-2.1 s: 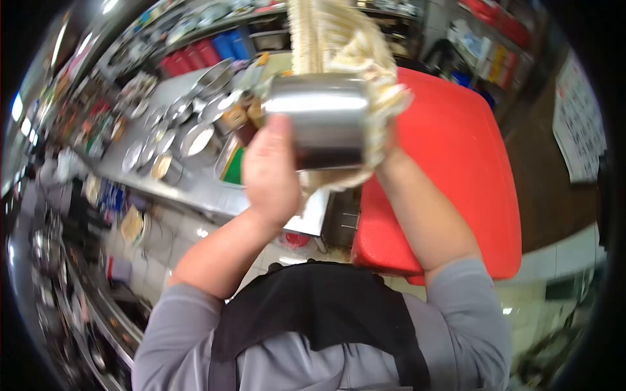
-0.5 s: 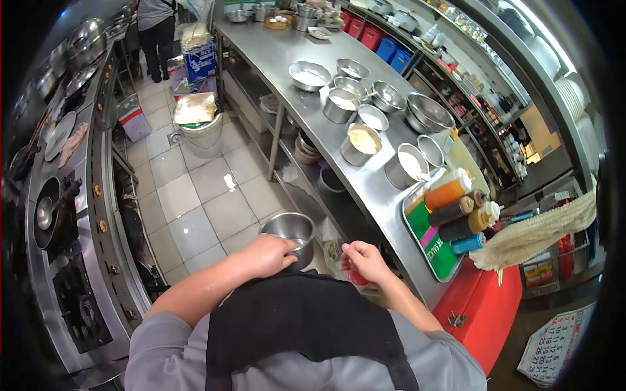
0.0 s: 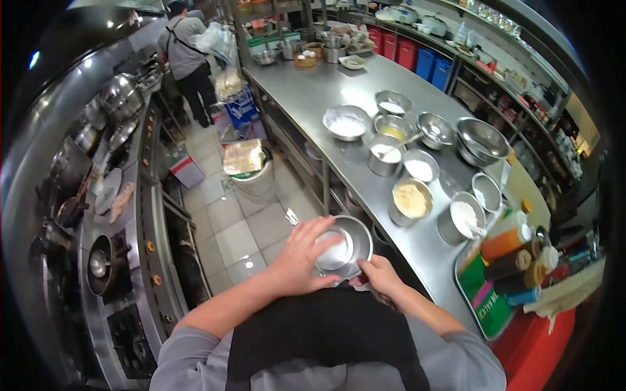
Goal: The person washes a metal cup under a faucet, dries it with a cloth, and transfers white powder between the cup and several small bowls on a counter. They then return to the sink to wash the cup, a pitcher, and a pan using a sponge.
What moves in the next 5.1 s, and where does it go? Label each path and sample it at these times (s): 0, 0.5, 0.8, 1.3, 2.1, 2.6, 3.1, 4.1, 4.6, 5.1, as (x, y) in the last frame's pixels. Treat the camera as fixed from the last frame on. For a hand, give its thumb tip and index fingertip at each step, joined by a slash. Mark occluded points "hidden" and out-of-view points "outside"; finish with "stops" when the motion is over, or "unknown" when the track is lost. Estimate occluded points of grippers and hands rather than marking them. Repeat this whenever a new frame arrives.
steel cup: (342, 247) (358, 182) (319, 150) (284, 112) (319, 111) (320, 109) (322, 110) (324, 109) (290, 108) (290, 114)
shallow steel bowl dusted with powder: (346, 122) (346, 122) (346, 122) (346, 122) (346, 90) (348, 95) (342, 95) (357, 87) (343, 104) (339, 110)
left hand: (331, 271)/(337, 239) (331, 184)/(323, 163) (295, 142)/(301, 144) (266, 110)/(273, 118) (316, 98)/(310, 107) (319, 99)/(313, 109) (318, 100)/(314, 111) (309, 106)/(310, 115) (275, 111)/(276, 108) (276, 119)/(272, 109)
right hand: (358, 258)/(352, 266) (373, 199)/(364, 205) (361, 171)/(354, 179) (349, 133)/(345, 145) (354, 99)/(359, 100) (355, 105)/(366, 97) (349, 104)/(358, 92) (354, 99)/(361, 98) (342, 115)/(339, 119) (338, 121)/(335, 130)

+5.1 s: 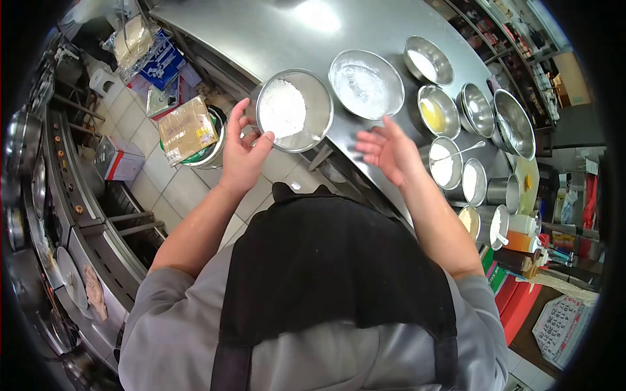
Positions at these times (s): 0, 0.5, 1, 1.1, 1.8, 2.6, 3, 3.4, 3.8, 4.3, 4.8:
steel cup: (292, 111) (320, 124) (307, 105) (286, 90) (237, 100) (471, 210) (487, 282) (471, 274) (473, 264) (475, 258) (479, 251)
left hand: (269, 134)/(247, 102) (290, 128)/(283, 92) (271, 104)/(259, 83) (251, 95)/(245, 79) (210, 99)/(226, 99) (507, 183)/(495, 193) (511, 229)/(520, 210) (496, 232)/(503, 221) (494, 235)/(499, 224) (495, 231)/(500, 221) (498, 222)/(503, 212)
right hand: (383, 120)/(369, 125) (340, 176)/(327, 144) (319, 176)/(300, 146) (314, 168)/(292, 141) (330, 165)/(324, 120) (491, 276)/(504, 271) (481, 311)/(491, 310) (466, 303)/(475, 303) (469, 294)/(476, 294) (471, 289)/(479, 288) (476, 281)/(483, 281)

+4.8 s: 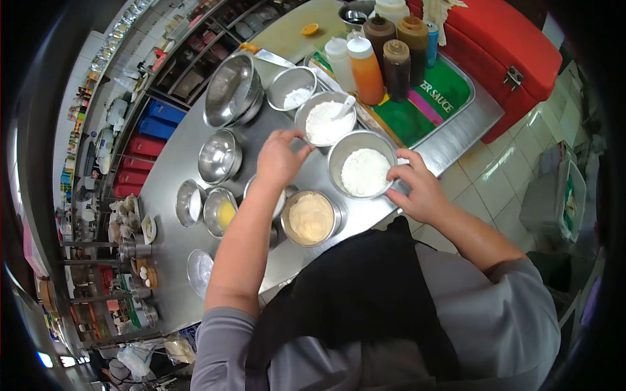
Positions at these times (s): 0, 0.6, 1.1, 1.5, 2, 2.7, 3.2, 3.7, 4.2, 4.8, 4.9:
steel cup: (362, 165) (391, 156) (373, 102) (323, 113) (320, 118) stops
steel cup of flour with white spoon: (326, 119) (321, 128) (350, 167) (350, 167) (353, 163) stops
left hand: (311, 149)/(300, 138) (310, 159)/(301, 147) (321, 196)/(318, 176) (331, 205)/(319, 180) (339, 201)/(322, 178) (209, 191)/(198, 180) (196, 298)/(198, 296) (220, 318)/(222, 317) (210, 314)/(212, 310) (203, 289)/(207, 284) (205, 290)/(209, 286)
right hand: (391, 193)/(393, 180) (420, 178)/(424, 163) (397, 128)/(400, 114) (352, 123)/(350, 112) (376, 108)/(374, 103) (403, 167)/(402, 178) (332, 218)/(336, 224) (268, 263)/(272, 261) (257, 269)/(259, 263) (336, 266)/(340, 260) (346, 265)/(350, 261)

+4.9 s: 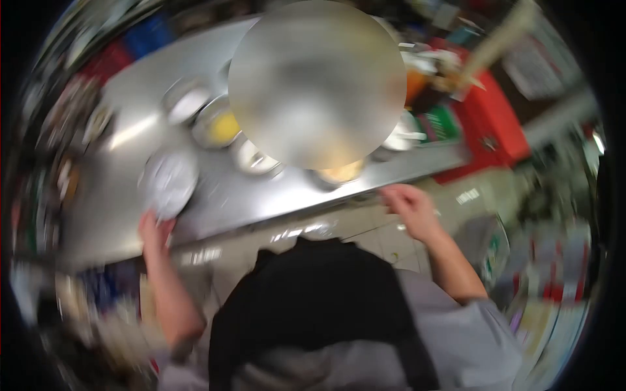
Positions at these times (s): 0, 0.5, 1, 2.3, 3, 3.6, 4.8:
shallow steel bowl dusted with powder: (170, 182) (172, 207) (398, 150) (509, 354) (522, 309) (464, 188) (186, 184)
left hand: (150, 209)/(153, 206) (162, 232)/(166, 237) (359, 169)/(353, 172) (445, 227)/(440, 226) (446, 229)/(443, 224) (452, 219)/(447, 207) (162, 216)/(168, 219)
right hand: (388, 194)/(383, 196) (425, 209)/(418, 209) (456, 212)/(447, 209) (505, 363)/(504, 365) (518, 323)/(515, 323) (488, 215)/(481, 211) (335, 106)/(340, 109)

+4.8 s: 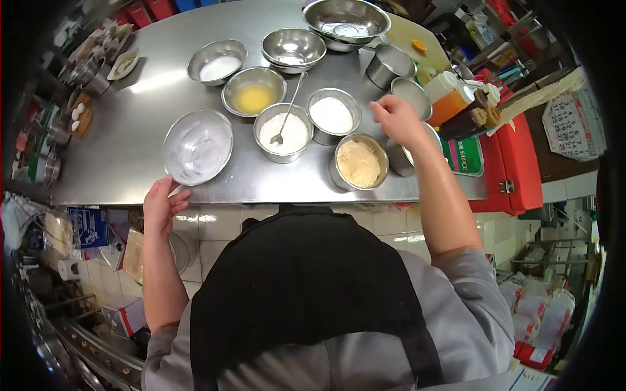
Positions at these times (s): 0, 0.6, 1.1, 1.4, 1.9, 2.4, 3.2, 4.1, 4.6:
steel cup with white powder residue: (333, 115) (344, 89) (198, 141) (163, 144) (174, 145) (191, 134) (192, 131) (153, 139) (127, 165)
left hand: (166, 175)/(172, 180) (155, 186)/(163, 181) (154, 149)/(198, 125) (127, 147)/(154, 136) (160, 127)/(165, 130) (197, 122)/(165, 103) (197, 131)/(166, 99) (117, 147)/(139, 131) (103, 177)/(138, 145)
right hand: (372, 109)/(376, 113) (370, 82)/(377, 90) (233, 116)/(243, 121) (289, 89)/(288, 95) (396, 127)/(385, 129) (408, 136)/(396, 136) (391, 133)/(383, 135) (383, 136)/(377, 139) (356, 149)/(352, 153)

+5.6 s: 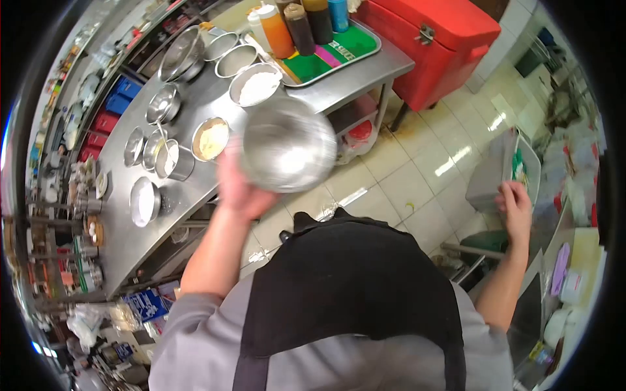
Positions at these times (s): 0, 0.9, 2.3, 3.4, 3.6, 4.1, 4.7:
steel cup with white powder residue: (287, 145) (500, 115) (577, 202) (578, 225) (581, 218) (580, 238) (576, 250)
purple cloth: (560, 269) (560, 269) (542, 278) (507, 287) (537, 263) (557, 260) (557, 260)
left hand: (231, 140)/(275, 128) (499, 94)/(500, 118) (582, 191)/(576, 205) (586, 213)/(578, 228) (589, 206)/(581, 223) (588, 222)/(581, 241) (586, 238)/(577, 249)
right hand: (505, 186)/(502, 186) (563, 280)/(558, 284) (547, 289)/(549, 298) (513, 289)/(521, 297) (553, 270)/(556, 277) (544, 333)/(540, 330) outside

